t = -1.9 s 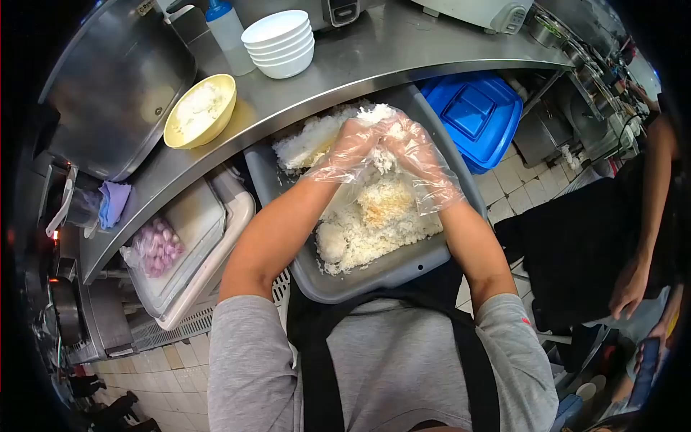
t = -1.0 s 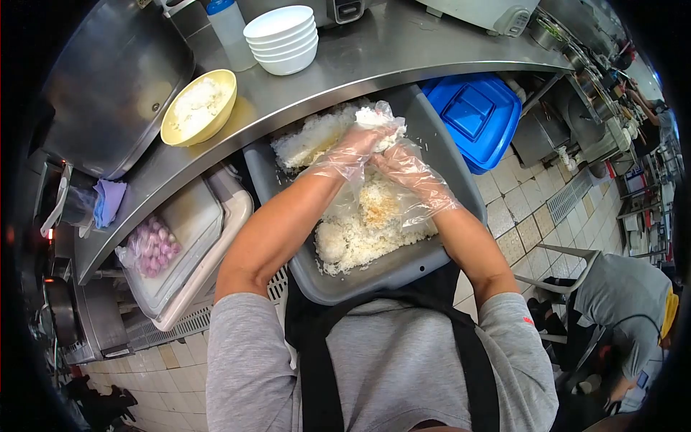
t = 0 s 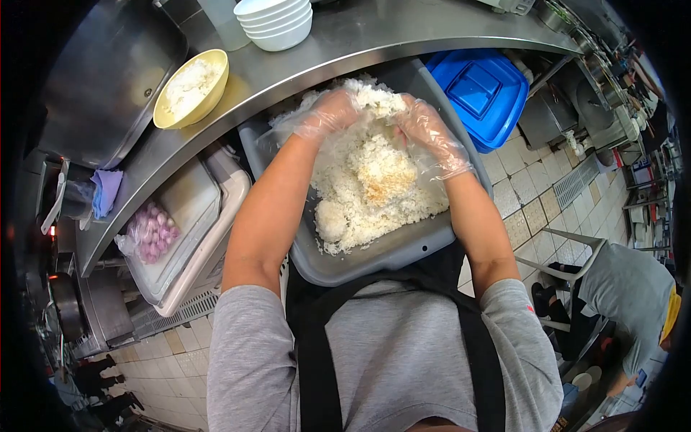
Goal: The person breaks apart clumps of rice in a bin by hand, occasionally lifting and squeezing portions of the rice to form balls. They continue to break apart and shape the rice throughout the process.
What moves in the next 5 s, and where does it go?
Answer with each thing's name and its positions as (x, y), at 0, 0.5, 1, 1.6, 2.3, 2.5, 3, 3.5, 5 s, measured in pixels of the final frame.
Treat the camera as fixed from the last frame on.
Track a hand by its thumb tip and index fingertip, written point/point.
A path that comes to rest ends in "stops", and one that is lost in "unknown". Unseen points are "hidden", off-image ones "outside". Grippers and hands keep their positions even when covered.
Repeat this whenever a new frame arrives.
round white rice clump: (330, 220) (330, 220) (330, 220) (330, 220) (327, 236) (355, 153) (377, 97) (392, 95) (379, 94)
left hand: (372, 117)/(361, 107) (363, 123)/(354, 115) (340, 108)/(346, 103) (350, 110)/(351, 101) (365, 112)/(355, 96) (371, 98)/(371, 96) (389, 88)/(387, 90) (395, 76)/(395, 86) (378, 66)/(384, 89)
right hand: (395, 118)/(395, 107) (391, 137)/(394, 120) (343, 158)/(337, 155) (355, 159)/(355, 158) (342, 250)/(322, 229) (366, 178)/(342, 146) (365, 105)/(365, 87) (387, 91)/(387, 79) (364, 118)/(382, 67)

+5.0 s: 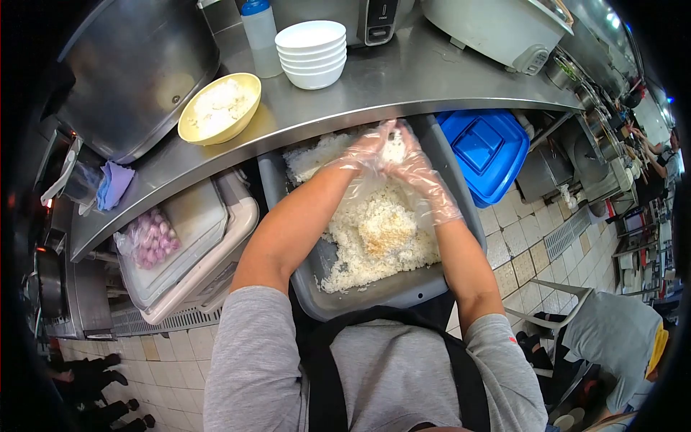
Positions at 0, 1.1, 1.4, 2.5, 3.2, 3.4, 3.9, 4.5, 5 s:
round white rice clump: (394, 146) (394, 147) (396, 141) (391, 139) (389, 137) (388, 140) (396, 138) (410, 148) hidden
large browned rice clump: (387, 229) (387, 229) (387, 229) (387, 229) (387, 229) (387, 229) (387, 229) (387, 229) (400, 241)
left hand: (397, 120)/(399, 142) (407, 138)/(406, 143) (406, 137)/(403, 148) (406, 140)/(399, 152) (404, 136)/(399, 146) (406, 141)/(403, 153) (404, 140)/(406, 147) (414, 164)/(393, 159) (394, 254)/(415, 253)
right hand: (377, 167)/(400, 120) (390, 154)/(388, 137) (406, 146)/(403, 140) (395, 152)/(397, 143) (380, 173)/(387, 153) (387, 165)/(392, 150) (402, 154)/(403, 142) (418, 151)/(412, 142) (409, 162)/(403, 145)

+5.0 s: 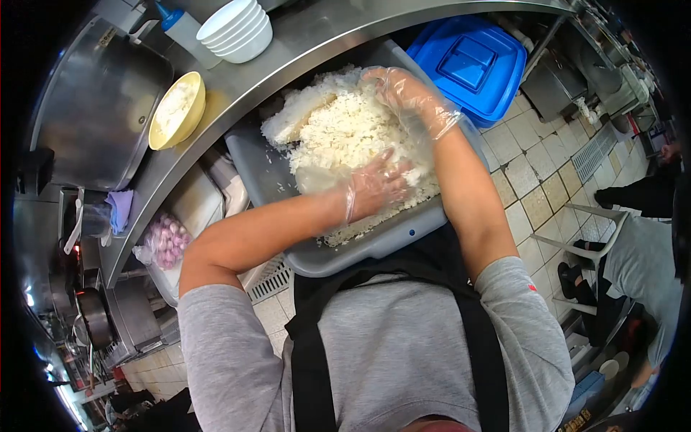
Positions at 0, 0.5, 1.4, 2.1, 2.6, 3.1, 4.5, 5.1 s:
large browned rice clump: (391, 178) (366, 131) (315, 116) (320, 110) (331, 102) (338, 101) (351, 97) (362, 98)
left hand: (384, 193)/(409, 187) (372, 156)/(383, 114) (298, 102)/(309, 103) (299, 101)/(311, 92) (329, 118)/(321, 86) (339, 120)/(318, 85) (343, 82)/(333, 92) (343, 82)/(357, 94)
right hand: (376, 93)/(365, 78) (376, 93)/(374, 76) (373, 234)/(348, 203) (342, 108)/(342, 92) (340, 119)/(335, 81) (336, 122)/(341, 76) (342, 92)/(349, 76) (348, 106)/(352, 81)

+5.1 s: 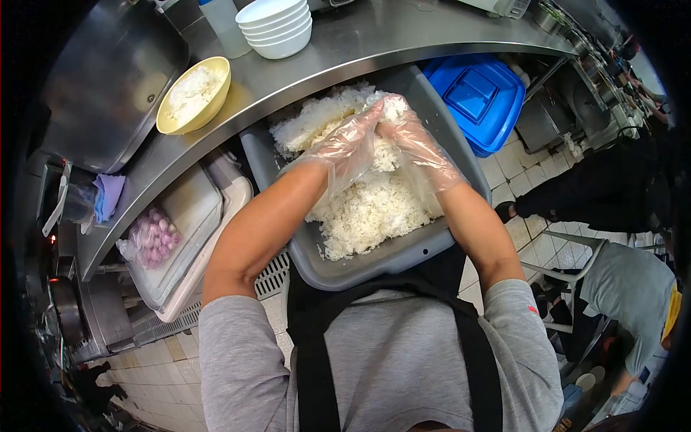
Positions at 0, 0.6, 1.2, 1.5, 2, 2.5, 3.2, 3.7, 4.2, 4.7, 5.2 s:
large browned rice clump: (389, 119) (370, 97) (367, 99) (375, 106) (364, 107) (371, 98) (379, 97) (384, 102) hidden hidden hidden
small white rice clump: hidden hidden hidden hidden hidden hidden hidden hidden hidden (416, 185) (380, 112)
left hand: (383, 102)/(384, 114) (351, 73)/(371, 95) (376, 96)/(374, 98) (365, 91)/(368, 105) (357, 80)/(372, 93) (381, 101)/(369, 118) (373, 105)/(352, 100) (403, 123)/(385, 117) (401, 189)/(408, 169) (416, 209)/(435, 184) (387, 101)/(385, 99)
right hand: (374, 124)/(380, 101) (355, 121)/(374, 76) (363, 114)/(370, 91) (377, 101)/(383, 88) (345, 135)/(362, 87) (364, 120)/(369, 101) (390, 107)/(393, 85) (403, 111)/(398, 95) (401, 108)/(402, 95) (395, 115)/(397, 113) (368, 129)/(367, 98)

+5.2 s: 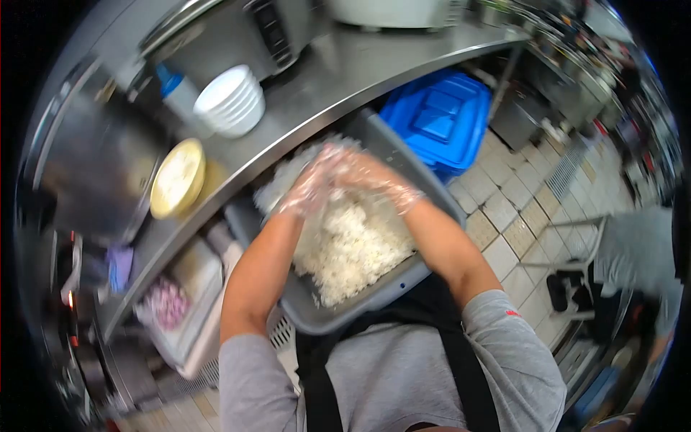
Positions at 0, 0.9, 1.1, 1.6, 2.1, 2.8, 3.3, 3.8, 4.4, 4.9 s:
white rice clump: hidden hidden hidden hidden hidden hidden hidden (362, 205) (326, 151) (330, 145)
left hand: (339, 155)/(341, 150) (327, 145)/(338, 148) (339, 152)/(345, 151) (339, 153)/(336, 149) (332, 150)/(333, 149) (339, 161)/(329, 149) (353, 249)/(368, 213) (352, 215)/(363, 179) (328, 145)/(339, 149) (338, 148)/(338, 142)
right hand: (330, 183)/(325, 153) (326, 180)/(330, 144) (323, 174)/(330, 158) (331, 162)/(337, 150) (345, 161)/(345, 156) (344, 153)/(340, 138) (356, 172)/(357, 159) (351, 162)/(356, 173) (332, 167)/(333, 148) (331, 160)/(340, 138)

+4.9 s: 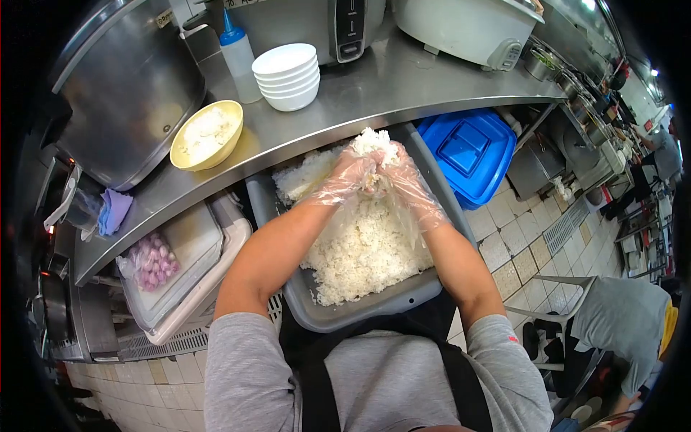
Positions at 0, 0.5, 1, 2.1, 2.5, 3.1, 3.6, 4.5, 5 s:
white rice clump: (374, 148) (365, 151) (370, 154) (368, 155) (371, 152) (375, 158) (370, 155) (384, 152) (399, 153)
left hand: (383, 154)/(382, 148) (377, 152)/(376, 156) (379, 162)/(375, 158) (388, 159)/(381, 150) (382, 159)/(382, 156) (366, 140)/(380, 159) (387, 162)/(385, 165) (383, 166)/(380, 160) (385, 208)/(378, 173)
right hand: (371, 163)/(382, 145) (371, 166)/(373, 148) (374, 165)/(377, 153) (353, 196)/(374, 143) (366, 171)/(381, 149) (387, 152)/(381, 137) (363, 180)/(370, 147) (387, 165)/(391, 154) (386, 172)/(390, 152)

